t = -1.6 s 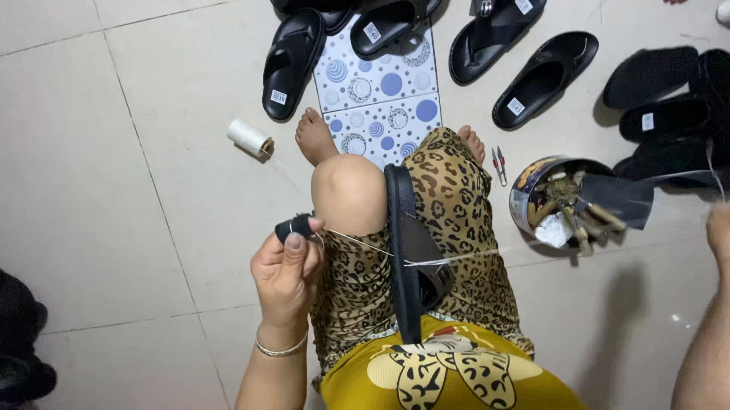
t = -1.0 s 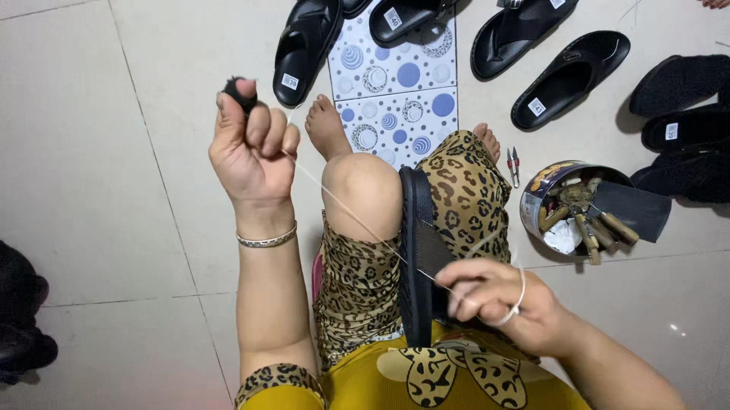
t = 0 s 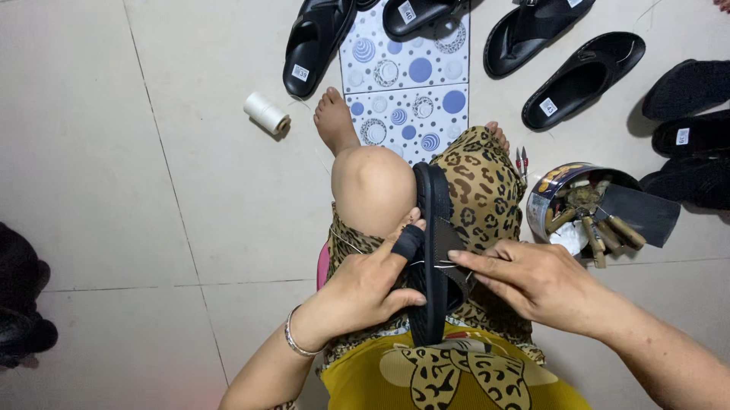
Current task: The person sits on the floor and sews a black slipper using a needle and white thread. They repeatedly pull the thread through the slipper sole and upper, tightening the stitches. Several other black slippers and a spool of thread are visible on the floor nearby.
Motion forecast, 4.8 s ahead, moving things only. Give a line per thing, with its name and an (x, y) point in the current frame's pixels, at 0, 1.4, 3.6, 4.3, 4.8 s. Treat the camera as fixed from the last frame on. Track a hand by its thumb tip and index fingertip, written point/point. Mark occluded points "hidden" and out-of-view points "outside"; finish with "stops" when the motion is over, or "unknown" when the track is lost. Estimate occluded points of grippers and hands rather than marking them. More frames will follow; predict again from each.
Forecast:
sewing awl needle: (479, 270) (467, 264) hidden (497, 273) (517, 245)
white thread: (445, 264) (418, 283) (465, 265) (430, 213) (465, 237)
left hand: (426, 306)/(421, 234) (407, 305)/(416, 295) (411, 292)/(420, 309) (319, 139)/(347, 135) (316, 219)/(307, 204)
right hand: (485, 286)/(455, 259) (465, 273)/(455, 244) unknown

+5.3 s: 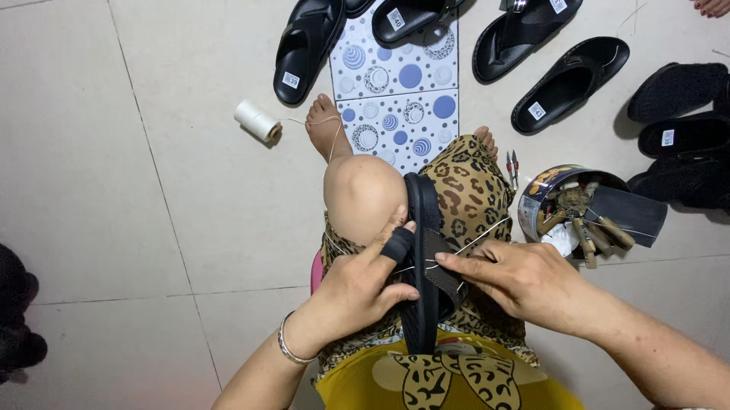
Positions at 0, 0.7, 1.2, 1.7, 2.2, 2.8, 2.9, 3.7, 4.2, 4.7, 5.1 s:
black slipper with dark brown strap: (428, 263) (417, 263) (425, 266) (425, 267) (424, 253) (423, 267) (425, 268) (428, 268) (423, 269) (438, 278) (456, 290)
sewing awl needle: (468, 268) (449, 260) (459, 259) (514, 255) (478, 275) (447, 225) (448, 224) (650, 196) outside (491, 294) (482, 309)
white thread: (456, 252) (456, 252) (413, 276) (438, 270) (473, 298) (433, 239) (434, 238) (459, 231) (442, 242) (438, 273) (433, 286)
left hand: (422, 299)/(412, 232) (429, 292)/(416, 232) (408, 269)/(408, 260) (412, 276)/(392, 247) (445, 294)/(410, 262) (430, 263)/(403, 251) (431, 260)/(405, 248) (424, 290)/(400, 250) (412, 286)/(384, 234) unknown
right hand: (474, 285)/(442, 261) (440, 265)/(429, 247) (456, 273)/(446, 249) (513, 278)/(494, 248) (467, 306)/(471, 301) (440, 232)/(447, 229) (441, 228)/(447, 226) (641, 187)/(636, 187) outside (476, 304)/(457, 271) (462, 326)/(452, 325)

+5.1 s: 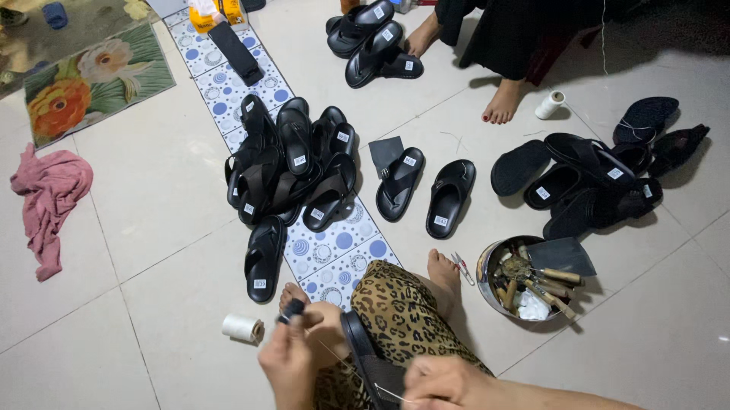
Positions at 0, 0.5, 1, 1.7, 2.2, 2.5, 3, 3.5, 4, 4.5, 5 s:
black slipper with dark brown strap: (372, 370) (372, 370) (372, 370) (374, 373) (375, 376) (384, 375) (385, 373) (386, 372) (387, 349) (385, 347) (389, 364)
sewing awl needle: (424, 387) (419, 361) (437, 351) (421, 367) (401, 365) (411, 362) (407, 360) (481, 331) (426, 342) (422, 349) (436, 333)
white thread: (386, 389) (378, 382) (383, 375) (361, 379) (361, 379) (345, 384) (361, 375) (400, 362) (367, 373) (390, 368) (390, 377)
left hand: (298, 327)/(307, 321) (254, 339)/(273, 345) (355, 395)/(330, 357) outside/(359, 342) (384, 403)/(357, 361) (293, 387)/(282, 396) (369, 391)/(367, 381) (368, 379)/(364, 387) (426, 380)/(429, 397) (425, 388)/(424, 399) outside
right hand: outside (402, 348)/(403, 355) (439, 370)/(408, 348) (425, 372)/(399, 372) (397, 375)/(376, 355) (411, 375)/(387, 350) (415, 381)/(391, 352) (488, 346)/(455, 328) (413, 360)/(412, 359) (402, 363)/(409, 365) (423, 357)/(416, 344)

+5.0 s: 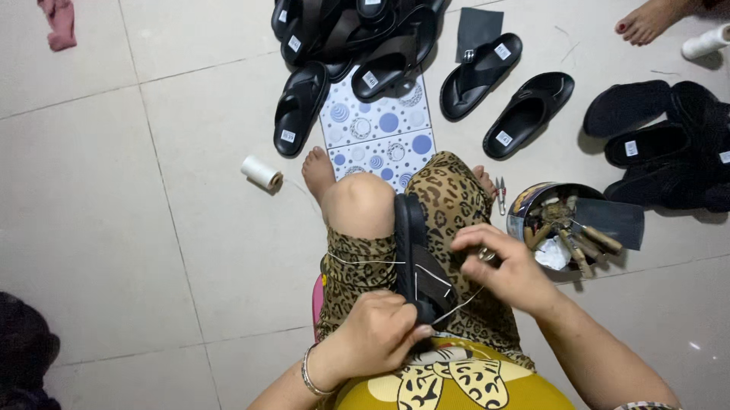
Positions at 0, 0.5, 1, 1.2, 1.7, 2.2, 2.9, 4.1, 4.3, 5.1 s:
sewing awl needle: (485, 253) (464, 284) (525, 214) (690, 202) (493, 230) (490, 239) (487, 255) (546, 221) (466, 269) (437, 261)
white thread: (433, 279) (423, 277) (432, 253) (437, 259) (443, 254) (450, 266) (395, 233) (436, 265) stops
left hand: (432, 331)/(403, 336) (429, 351)/(403, 354) (375, 268)/(373, 239) (375, 275)/(380, 257) (388, 287)/(377, 293) (362, 313)/(375, 324) (357, 128)/(365, 134) (275, 203)/(258, 191) (402, 280)/(388, 229) (421, 289)/(407, 220)
right hand: (464, 270)/(454, 255) (435, 299)/(431, 298) (510, 212)/(505, 211) (665, 177)/(664, 179) (480, 229)/(477, 230) (672, 184)/(685, 175) (464, 265)/(449, 258) (538, 234)/(536, 196) (473, 284)/(446, 258) (436, 268)/(425, 254)

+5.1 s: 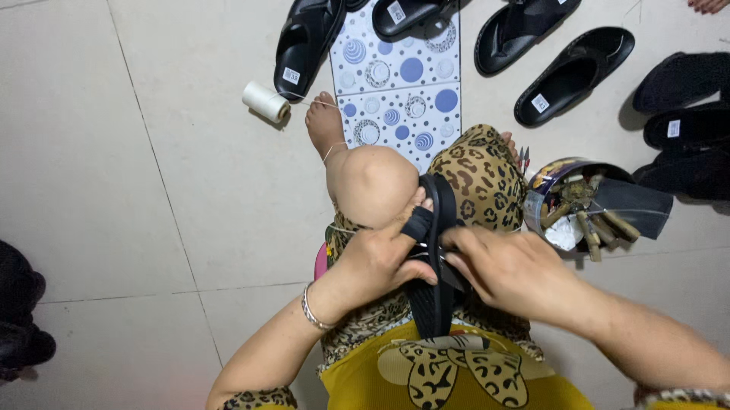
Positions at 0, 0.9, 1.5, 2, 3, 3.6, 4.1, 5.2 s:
sewing awl needle: (459, 253) (562, 252) (503, 272) outside hidden (514, 274) (535, 243) (479, 245)
white thread: (417, 249) (463, 249) (455, 252) (447, 238) (468, 250) (447, 257) (451, 250) (438, 244)
left hand: (439, 285)/(433, 208) (397, 249)/(389, 230) (407, 262)/(381, 274) (387, 270)/(360, 279) (391, 297)/(392, 310) (334, 65)/(366, 73) (309, 177)/(300, 157) (429, 260)/(406, 256)
right hand: (458, 261)/(445, 243) (572, 269)/(543, 224) (507, 277)/(483, 251) (728, 190)/(720, 189) unknown

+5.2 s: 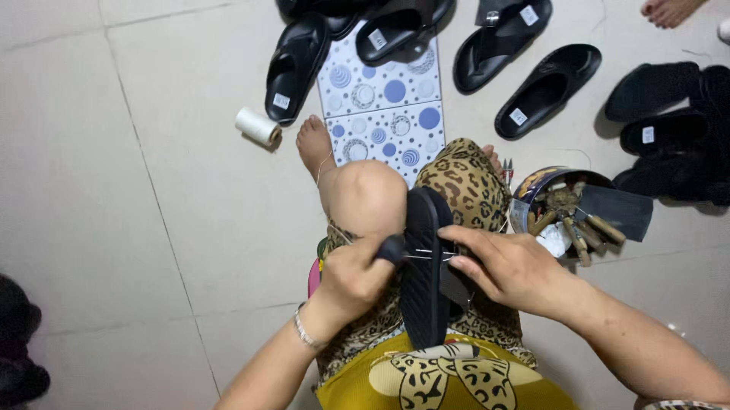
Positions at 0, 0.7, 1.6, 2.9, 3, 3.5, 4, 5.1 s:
black slipper with dark brown strap: (429, 268) (426, 268) (434, 264) (420, 257) (420, 256) (420, 255) (420, 253) (427, 256)
sewing awl needle: (462, 253) (454, 259) (481, 255) (499, 259) (498, 259) (511, 235) (488, 240) (472, 239)
white thread: (424, 254) (403, 255) (415, 248) (447, 248) (443, 247) (448, 244) (436, 242) (436, 224)
left hand: (415, 270)/(393, 266) (402, 270)/(407, 244) (385, 259)/(387, 228) (422, 272)/(394, 216) (423, 271)/(392, 214) (423, 270)/(391, 213) (421, 269)/(391, 222) (455, 262)/(427, 272)
right hand: (457, 266)/(443, 236) (446, 271)/(433, 238) (482, 272)/(452, 235) (481, 272)/(460, 237) (465, 261)/(463, 267) (478, 245)/(472, 244) (455, 241)/(453, 245) (447, 224)/(452, 228)

